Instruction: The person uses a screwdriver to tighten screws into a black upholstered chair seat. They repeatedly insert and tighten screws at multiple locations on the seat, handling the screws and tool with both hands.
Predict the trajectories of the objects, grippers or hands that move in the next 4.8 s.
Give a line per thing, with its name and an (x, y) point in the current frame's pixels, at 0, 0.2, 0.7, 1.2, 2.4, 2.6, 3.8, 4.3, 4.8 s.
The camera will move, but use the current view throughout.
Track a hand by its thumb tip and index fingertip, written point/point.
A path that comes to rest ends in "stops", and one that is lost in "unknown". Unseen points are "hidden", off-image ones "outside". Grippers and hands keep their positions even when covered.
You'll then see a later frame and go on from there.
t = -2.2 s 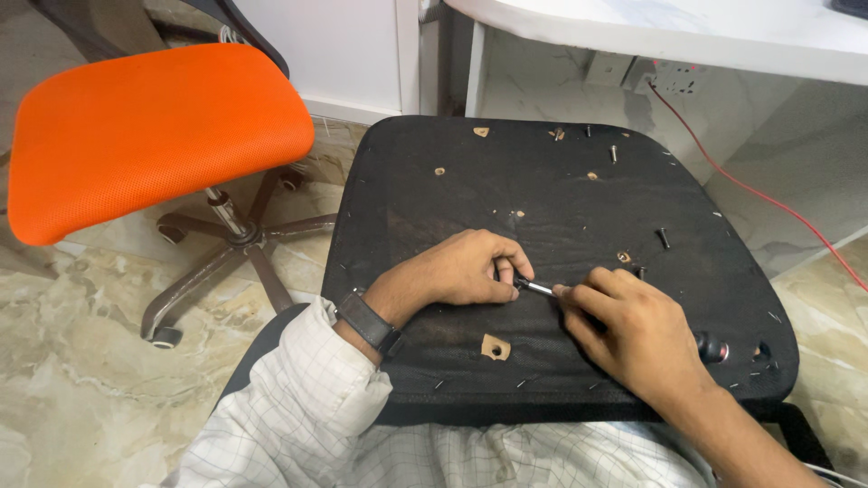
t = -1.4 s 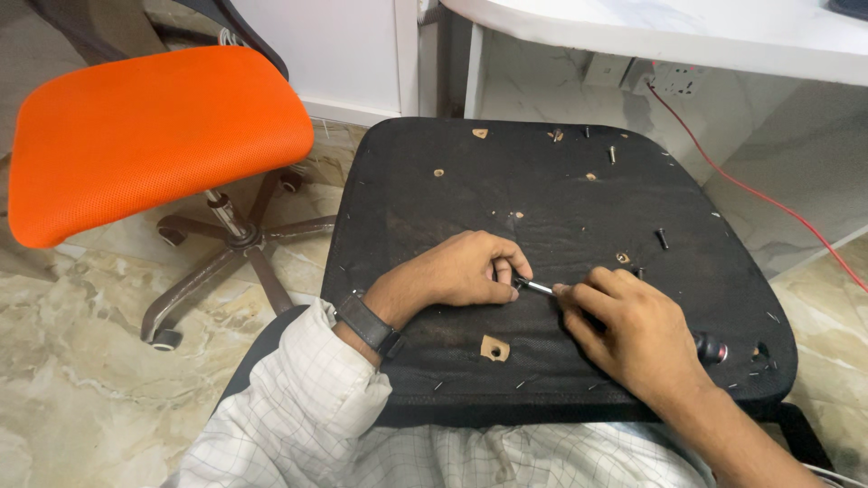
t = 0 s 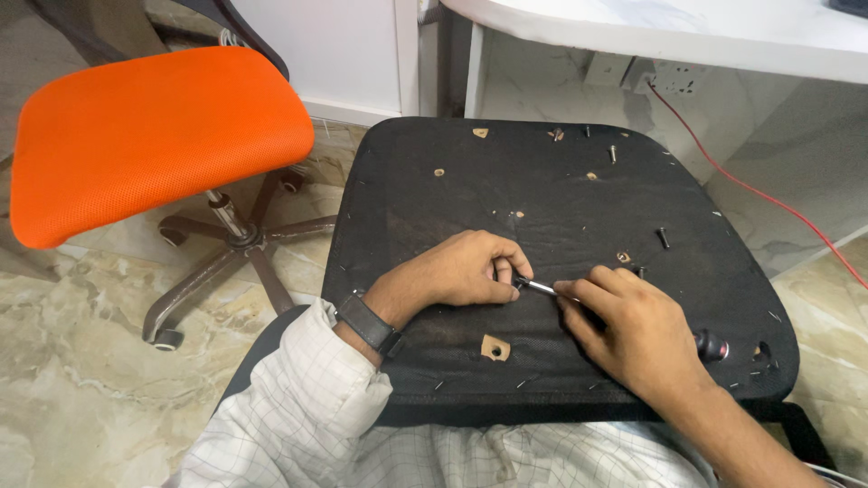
screwdriver with black and red handle: (621, 316) (622, 317) (649, 301) (701, 261) (706, 283) (711, 287) (707, 287) (703, 287) (647, 293)
left hand: (511, 297)/(522, 282) (512, 297)/(524, 279) (574, 301)/(569, 285) (638, 221)/(642, 192) (609, 164)/(599, 159) (610, 166)/(598, 132) (593, 174)/(583, 161) (572, 294)/(558, 290) (505, 290)/(511, 272)
right hand: (566, 311)/(561, 291) (564, 313)/(561, 295) (602, 278)/(616, 265) (676, 253)/(688, 238) (678, 266)/(682, 260) (683, 271)/(687, 266) (677, 271)/(683, 264) (669, 274)/(671, 261) (587, 281)/(578, 252)

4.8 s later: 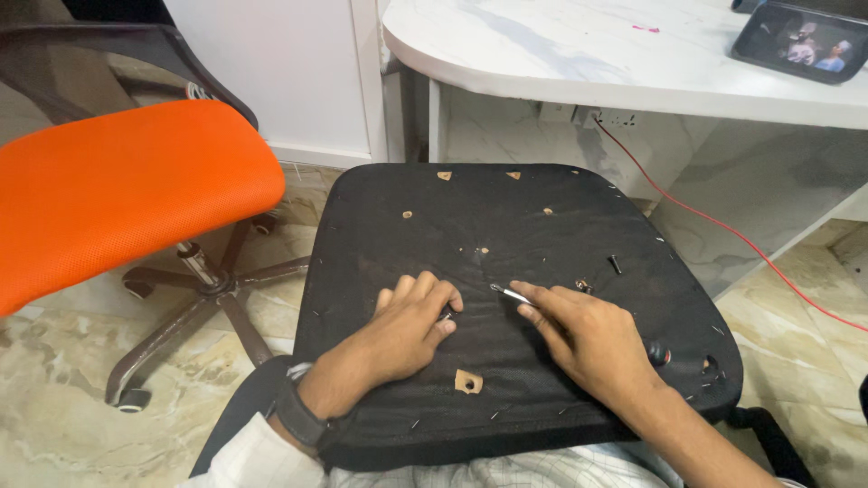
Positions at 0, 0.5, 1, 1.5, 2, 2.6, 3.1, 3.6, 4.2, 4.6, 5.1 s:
screwdriver with black and red handle: (576, 321) (578, 320) (600, 328) (601, 326) (604, 330) (584, 335) (561, 349) (565, 344) (572, 342) stops
silver screw: hidden (429, 298) (420, 307) (431, 307) (431, 303) (473, 327) (477, 342) (479, 341) (478, 341) (479, 345) (477, 338)
left hand: (454, 327)/(459, 310) (434, 315)/(434, 286) (414, 328)/(423, 286) (421, 323)/(441, 279) (433, 328)/(434, 295) (484, 353)/(484, 318) (482, 370)/(491, 336) (482, 364)/(495, 334) stops
right hand: (524, 314)/(514, 287) (526, 315)/(527, 285) (557, 329)/(559, 311) (559, 324)/(565, 310) (563, 333)/(566, 282) (551, 343)/(542, 320) (532, 368)/(508, 341) (536, 363)/(508, 338) (535, 357)/(515, 334) stops

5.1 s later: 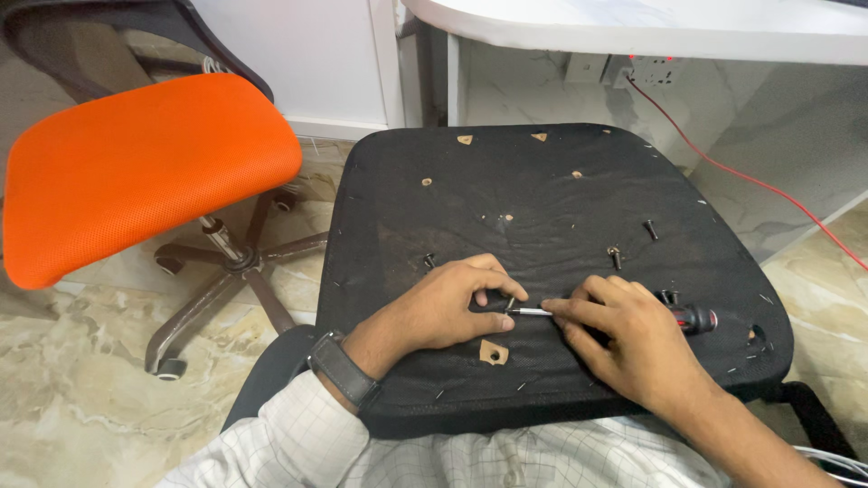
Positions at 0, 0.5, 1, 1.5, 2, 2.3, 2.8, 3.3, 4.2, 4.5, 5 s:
left hand: (513, 329)/(524, 303) (507, 325)/(521, 303) (493, 322)/(523, 301) (498, 319)/(524, 300) (499, 326)/(525, 302) (506, 336)/(522, 304) stops

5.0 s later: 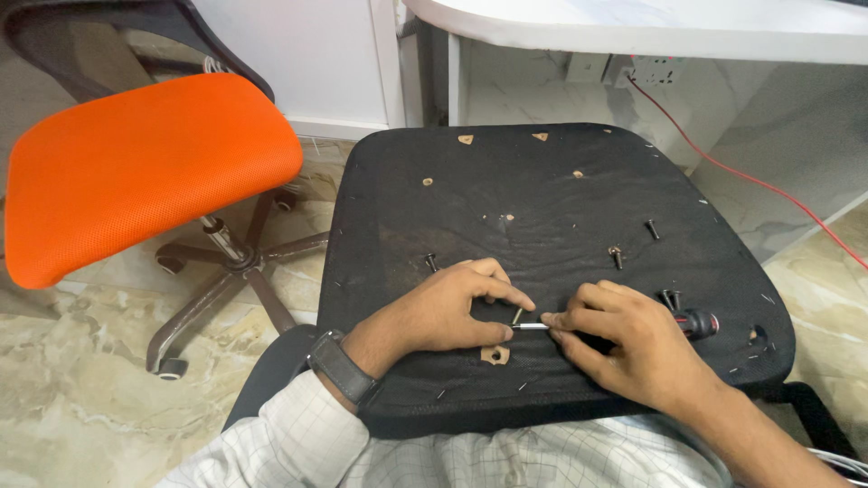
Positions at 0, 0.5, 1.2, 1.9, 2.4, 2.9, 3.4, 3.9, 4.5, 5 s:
screwdriver with black and red handle: (613, 325) (614, 321) (615, 325) (616, 323) (678, 289) (684, 294) (625, 314) (622, 322) (613, 330) (613, 327)
silver screw: (517, 316) (517, 314) (516, 315) (517, 310) (575, 302) hidden hidden hidden hidden hidden
black screw: hidden hidden hidden hidden (438, 281) (438, 281) hidden hidden (465, 300) (470, 313)
left hand: (508, 339)/(528, 312) (507, 337)/(529, 307) (510, 338)/(528, 310) (507, 333)/(531, 305) (568, 322)/(589, 298) (630, 331)/(631, 301) (451, 315)/(460, 271) (494, 329)/(503, 285) (472, 309)/(471, 294) (461, 302)/(477, 288)
right hand: (561, 343)/(549, 324) (560, 334)/(555, 320) (559, 339)/(557, 328) (571, 336)/(578, 320) (648, 285)/(665, 267) (648, 281)/(669, 275) (600, 317)/(610, 298) (594, 328)/(609, 311) (572, 337)/(590, 316) (574, 334)/(589, 316)

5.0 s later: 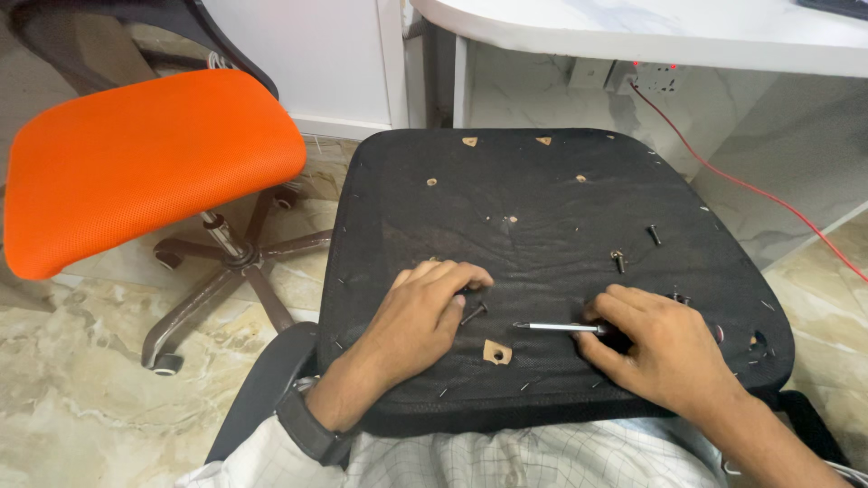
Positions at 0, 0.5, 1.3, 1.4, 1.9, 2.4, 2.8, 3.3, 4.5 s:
black screw: (473, 313) (486, 313) (492, 310) (498, 312) (530, 311) stops
left hand: (466, 301)/(481, 288) (470, 345)/(495, 309) (471, 303)/(492, 299) (480, 301)/(499, 303) (523, 318)/(533, 309) (524, 327)/(535, 315) (531, 336)/(531, 317) (523, 332)/(544, 305) (524, 327)/(541, 301)

